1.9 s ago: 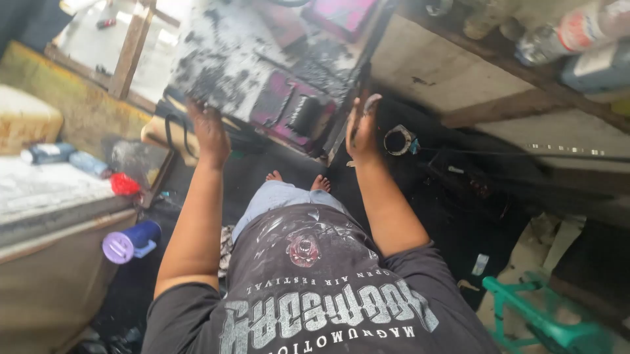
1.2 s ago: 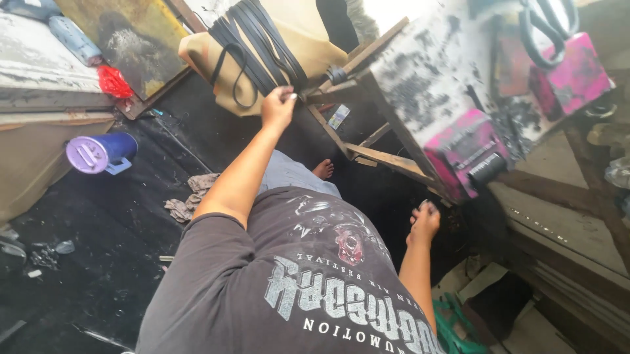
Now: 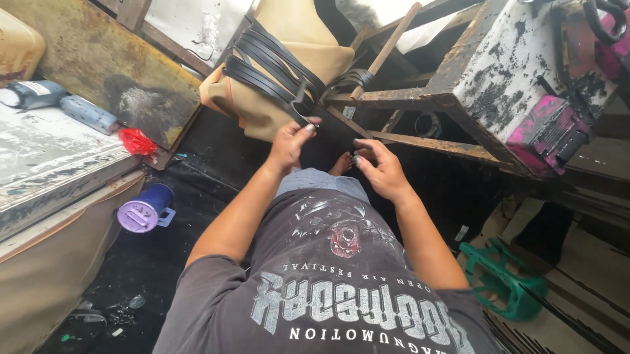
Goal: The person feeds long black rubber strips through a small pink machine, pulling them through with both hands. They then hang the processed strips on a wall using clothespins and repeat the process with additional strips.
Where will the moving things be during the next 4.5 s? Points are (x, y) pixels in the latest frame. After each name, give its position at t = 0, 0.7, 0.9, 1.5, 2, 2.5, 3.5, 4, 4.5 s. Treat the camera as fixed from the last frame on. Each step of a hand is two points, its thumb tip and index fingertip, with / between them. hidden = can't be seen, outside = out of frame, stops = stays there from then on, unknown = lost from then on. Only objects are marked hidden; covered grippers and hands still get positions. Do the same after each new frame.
long black rubber strip: (287, 98) (395, 138) (434, 141) (418, 107) (451, 145) (523, 199) (505, 132) (624, 127) outside
left hand: (313, 126)/(315, 118) (367, 177)/(363, 175) (396, 182)/(395, 182) outside outside (376, 58)/(362, 32) outside outside (563, 121)/(591, 109)
right hand: (357, 159)/(356, 142) (401, 148)/(367, 128) (417, 141)/(369, 148) (441, 234)/(431, 220) (494, 283)/(511, 261) (574, 281)/(580, 262) (590, 259)/(586, 240) (622, 198)/(594, 199) outside/(623, 155)

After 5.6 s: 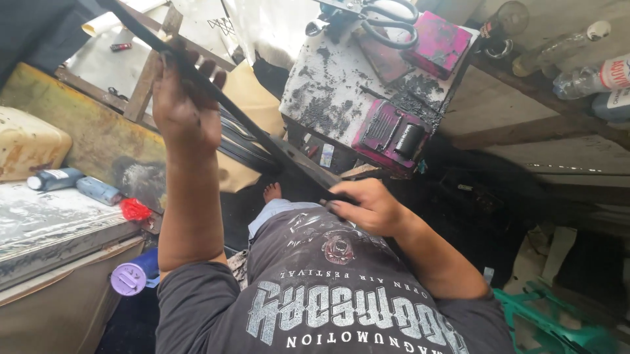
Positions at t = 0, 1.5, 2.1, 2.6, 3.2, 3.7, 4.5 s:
long black rubber strip: (241, 118) (423, 157) (387, 114) (373, 88) (413, 128) (382, 121) (347, 109)
left hand: (162, 59)/(177, 43) (390, 142)/(395, 138) (332, 92)/(335, 87) (325, 84)/(331, 55) (399, 125)/(401, 116) (360, 112)/(366, 106) (328, 97)/(323, 98)
right hand: (332, 206)/(329, 208) (499, 211)/(511, 200) (546, 195)/(553, 182) (503, 163)/(513, 146) (470, 153)/(462, 138) (443, 144)/(438, 134) (412, 138)/(405, 137)

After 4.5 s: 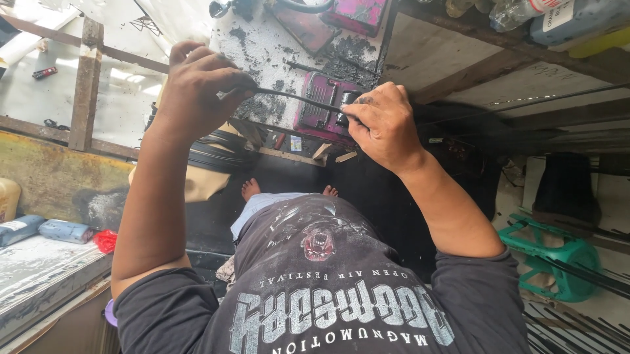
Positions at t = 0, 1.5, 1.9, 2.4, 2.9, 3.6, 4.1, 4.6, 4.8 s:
long black rubber strip: (281, 94) (329, 109) (360, 117) (376, 121) (358, 113) (314, 104) (288, 101) (325, 111) (342, 115)
left hand: (257, 86)/(252, 88) (304, 101)/(300, 104) (328, 101)/(327, 117) (351, 117)/(349, 110) (339, 110)/(342, 107) (285, 105)/(283, 94) (247, 90)/(242, 91) (285, 98)/(281, 98) (301, 100)/(297, 103)
right hand: (356, 110)/(346, 111) (398, 123)/(392, 126) (428, 131)/(421, 133) (436, 132)/(428, 124) (401, 116)/(390, 113) (381, 112)/(371, 110) (359, 109)/(344, 113) (391, 123)/(380, 125) (412, 130)/(397, 133)

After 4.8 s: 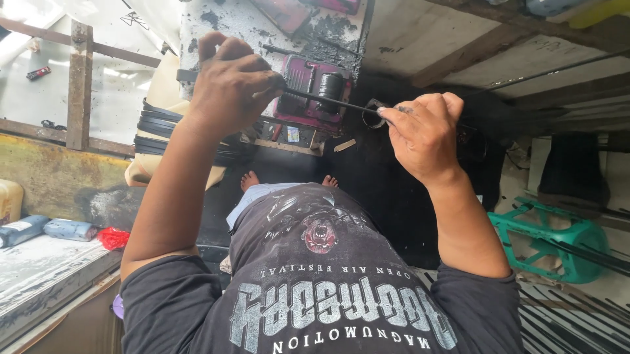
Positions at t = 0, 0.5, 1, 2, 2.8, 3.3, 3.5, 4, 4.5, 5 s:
long black rubber strip: (325, 99) (366, 109) (366, 120) (291, 86) (316, 96) (363, 106) (375, 109) (373, 114) (342, 102) (280, 85)
left hand: (282, 86)/(278, 88) (321, 95)/(322, 96) (324, 96)/(320, 95) (231, 79)/(227, 74) (263, 80)/(257, 84) (308, 90)/(307, 99) (319, 98)/(317, 99) (338, 100)/(338, 94) (300, 96)/(310, 83) (226, 72)/(215, 76)
right hand: (398, 111)/(382, 115) (432, 122)/(421, 124) (425, 142)/(408, 134) (376, 94)/(356, 92) (399, 104)/(376, 106) (448, 120)/(420, 117) (461, 122)/(432, 120) (437, 131)/(418, 125) (399, 111)/(387, 102) (368, 95)/(342, 94)

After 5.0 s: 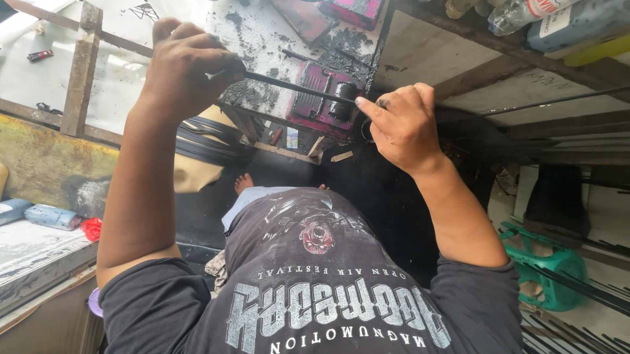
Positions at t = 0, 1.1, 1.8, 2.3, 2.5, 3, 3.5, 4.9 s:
long black rubber strip: (298, 88) (379, 118) (384, 122) (325, 96) (312, 89) (329, 99) (376, 116) (339, 103)
left hand: (246, 71)/(235, 73) (322, 97)/(323, 100) (355, 107)/(357, 103) (267, 83)/(264, 78) (260, 73)/(252, 76) (278, 82)/(272, 82) (317, 94)/(321, 100) (271, 89)/(269, 79)
right hand: (382, 107)/(358, 103) (462, 141)/(435, 135) (436, 133)/(421, 123) (398, 113)/(387, 110) (391, 109)/(369, 105) (405, 112)/(384, 112) (454, 136)/(427, 131) (410, 120)/(397, 113)

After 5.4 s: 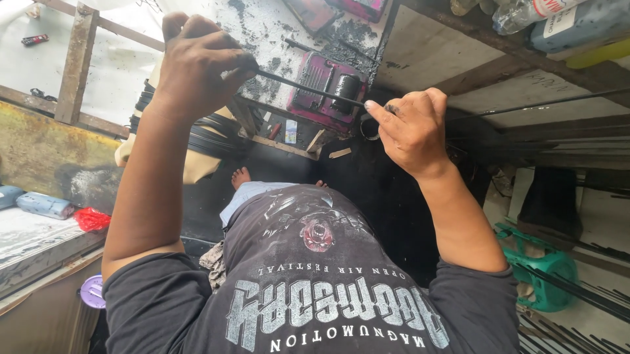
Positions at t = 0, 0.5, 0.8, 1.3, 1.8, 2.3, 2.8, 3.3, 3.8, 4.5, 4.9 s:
long black rubber strip: (320, 92) (360, 106) (388, 117) (407, 128) (396, 114) (337, 81) (324, 83) (358, 97) (403, 116) (416, 130) (404, 111)
left hand: (255, 61)/(248, 71) (297, 81)/(293, 84) (317, 88)/(324, 98) (347, 97)/(336, 93) (362, 98)/(363, 90) (243, 48)/(239, 51) (236, 40)/(227, 53) (278, 59)/(270, 65) (324, 84)/(323, 85) (353, 88)/(352, 82) (361, 86)/(363, 79)
right hand: (389, 109)/(367, 106) (430, 124)/(408, 122) (459, 139)/(432, 134) (453, 142)/(441, 134) (429, 125)/(416, 113) (402, 103)/(381, 95) (386, 99)/(364, 95) (421, 115)/(401, 112) (469, 138)/(444, 132) (465, 143)/(447, 133) (437, 124)/(419, 110)

